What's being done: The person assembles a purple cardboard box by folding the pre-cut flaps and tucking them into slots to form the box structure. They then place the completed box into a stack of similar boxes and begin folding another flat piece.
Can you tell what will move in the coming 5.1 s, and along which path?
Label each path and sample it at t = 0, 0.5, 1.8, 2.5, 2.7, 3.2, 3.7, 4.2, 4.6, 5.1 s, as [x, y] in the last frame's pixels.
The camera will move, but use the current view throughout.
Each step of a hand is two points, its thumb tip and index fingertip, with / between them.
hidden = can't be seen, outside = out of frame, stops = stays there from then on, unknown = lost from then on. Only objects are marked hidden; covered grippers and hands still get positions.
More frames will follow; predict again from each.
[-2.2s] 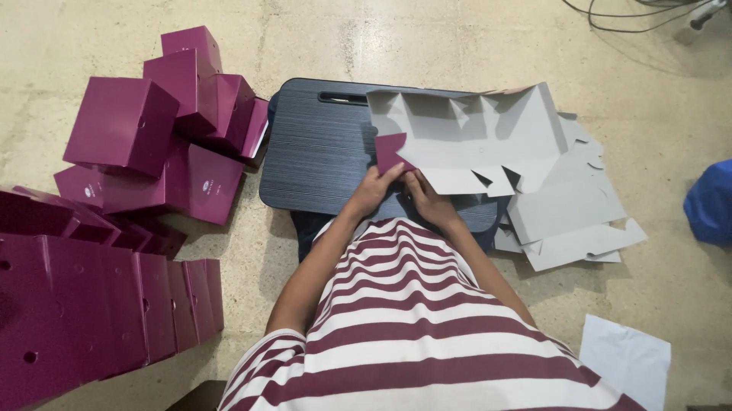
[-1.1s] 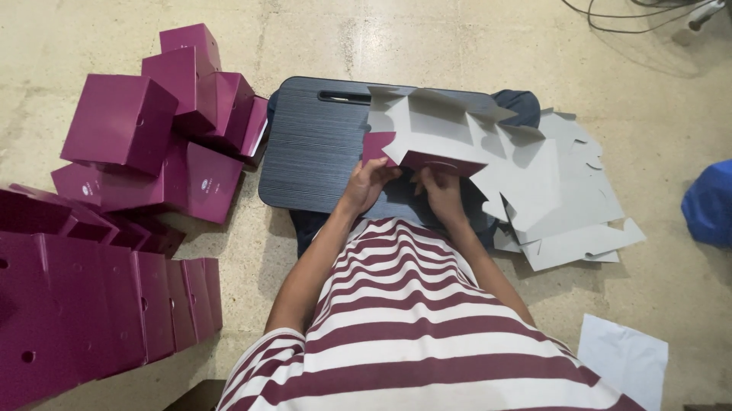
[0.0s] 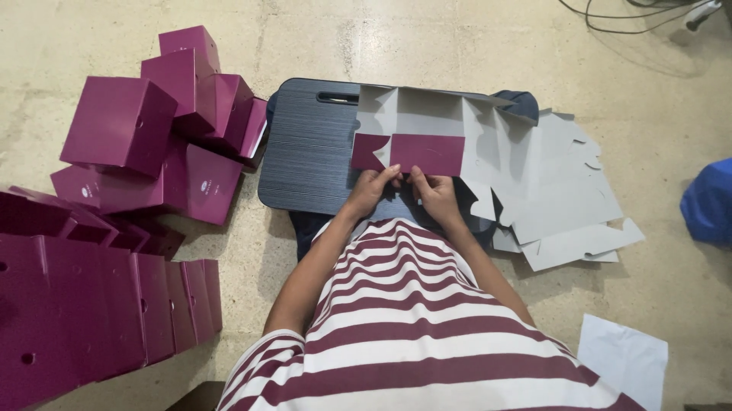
purple cardboard box blank: [448, 142] [448, 143] [433, 145] [419, 151] [417, 148] [407, 138] [412, 139] [401, 139] stops
left hand: [399, 166]/[402, 183] [400, 166]/[407, 187] [391, 159]/[402, 182] [412, 184]/[413, 188] [407, 181]/[413, 188] [391, 162]/[402, 162] [402, 169]/[409, 167] [407, 183]/[411, 177] [398, 171]/[403, 167] [397, 172]/[402, 172]
right hand: [415, 168]/[407, 184] [425, 165]/[411, 185] [417, 165]/[404, 186] [416, 169]/[405, 197] [416, 171]/[407, 200] [406, 169]/[403, 188] [419, 166]/[412, 179] [413, 168]/[409, 191] [411, 169]/[405, 186] [415, 167]/[404, 185]

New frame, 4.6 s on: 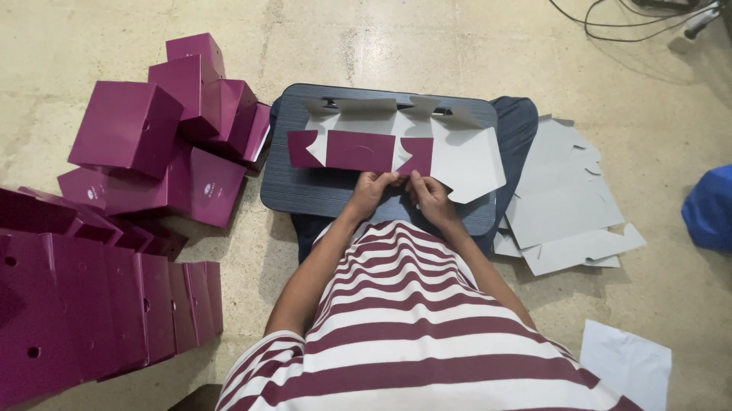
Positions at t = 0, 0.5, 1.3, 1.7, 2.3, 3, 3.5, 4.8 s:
purple cardboard box blank: [400, 139] [399, 141] [395, 139] [392, 149] [381, 140] [393, 134] [384, 131] [374, 130]
left hand: [399, 175]/[404, 171] [399, 175]/[403, 176] [396, 168]/[400, 175] [409, 183]/[413, 188] [398, 167]/[404, 170] [412, 182]/[414, 168] [405, 179]/[407, 169] [399, 166]/[402, 168]

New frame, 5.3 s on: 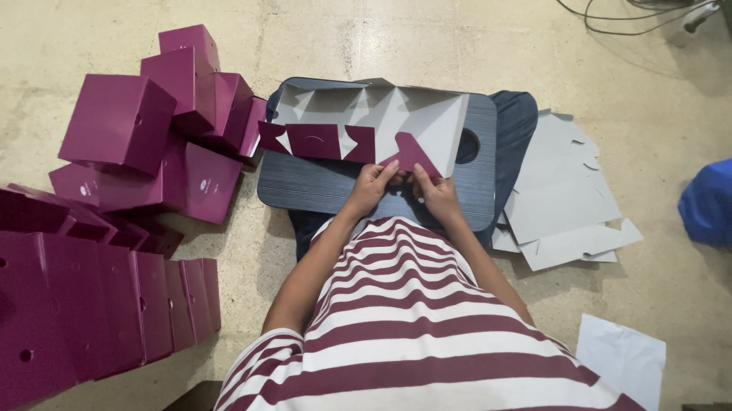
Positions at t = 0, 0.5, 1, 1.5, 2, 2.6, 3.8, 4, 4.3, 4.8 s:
purple cardboard box blank: [369, 123] [366, 122] [356, 120] [358, 118] [359, 117] [356, 118] [356, 115] [356, 115] [358, 113] [369, 119]
right hand: [417, 164]/[409, 180] [424, 162]/[414, 182] [419, 165]/[413, 184] [417, 166]/[411, 186] [415, 166]/[409, 184] [407, 170]/[404, 190] [411, 167]/[407, 190] [407, 170]/[406, 191] [406, 170]/[405, 190] [441, 157]/[427, 173]

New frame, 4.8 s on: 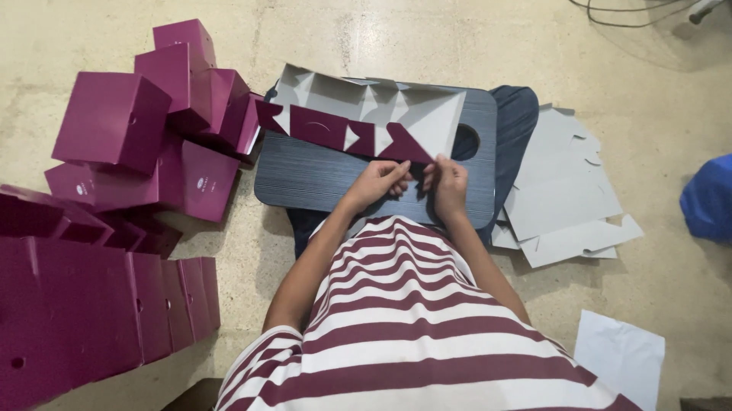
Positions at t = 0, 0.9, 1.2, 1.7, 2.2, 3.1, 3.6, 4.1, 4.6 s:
purple cardboard box blank: [366, 116] [381, 119] [397, 114] [402, 88] [405, 139] [403, 139] [404, 138] [407, 139] [395, 141]
left hand: [410, 166]/[410, 180] [349, 145]/[354, 140] [399, 110]/[403, 108] [383, 100]/[381, 85] [393, 153]/[370, 121] [389, 159]/[371, 133] [405, 159]/[384, 142] [422, 163]/[396, 148] [388, 128]/[384, 118]
right hand: [440, 155]/[425, 171] [471, 156]/[455, 160] [404, 198]/[395, 214] [452, 181]/[431, 180] [523, 145]/[510, 162] [529, 135]/[519, 161] [468, 158]/[452, 176] [457, 152]/[438, 172] [453, 181]/[470, 134]

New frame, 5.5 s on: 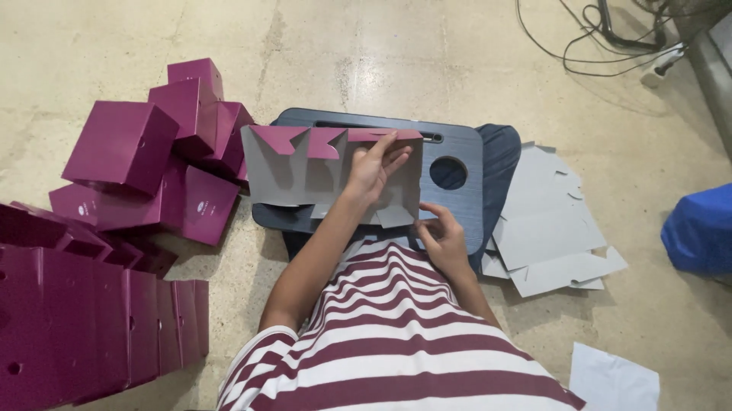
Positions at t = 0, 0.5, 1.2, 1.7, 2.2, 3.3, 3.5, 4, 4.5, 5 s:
purple cardboard box blank: [334, 171] [334, 170] [337, 165] [339, 176] [350, 170] [345, 183] [338, 181] [338, 183] stops
left hand: [396, 130]/[393, 137] [380, 120]/[386, 137] [379, 203]/[374, 189] [364, 201]/[366, 196] [380, 184]/[389, 179] [386, 207]/[406, 202] [385, 206]/[405, 201] [384, 205]/[407, 196] [399, 216]/[406, 202] [399, 217]/[404, 204]
right hand: [418, 225]/[421, 203] [405, 213]/[403, 197] [397, 203]/[391, 190] [420, 211]/[420, 208] [417, 175]/[421, 161] [378, 141]/[392, 103] [365, 154]/[369, 122] [364, 151]/[364, 117] [369, 153]/[357, 125] [368, 138]/[360, 137]

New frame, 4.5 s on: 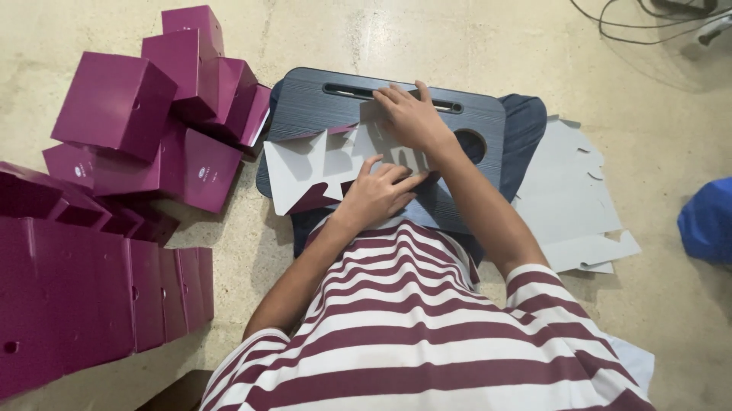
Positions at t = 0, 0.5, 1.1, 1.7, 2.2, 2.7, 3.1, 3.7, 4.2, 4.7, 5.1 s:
purple cardboard box blank: [352, 158] [354, 160] [373, 59] [472, 19] [438, 114] [450, 123] [462, 136] [443, 135] [435, 132] [440, 125] [439, 136]
left hand: [415, 195]/[422, 180] [414, 196]/[421, 183] [449, 213]/[456, 206] [378, 124]/[407, 133] [398, 144]/[412, 120] [386, 132]/[401, 118] [362, 138]/[376, 133] [389, 154]/[404, 158] [421, 153]/[438, 154] [425, 142]/[438, 142] [423, 138]/[428, 136]
right hand: [384, 124]/[373, 92] [384, 108]/[376, 105] [477, 40]/[471, 32] [500, 51]/[501, 45] [471, 102]/[469, 92] [483, 131]/[469, 126] [499, 141]/[475, 139] [478, 161]/[445, 164] [458, 156]/[447, 160] [457, 148]/[454, 145] [434, 150]/[424, 138]

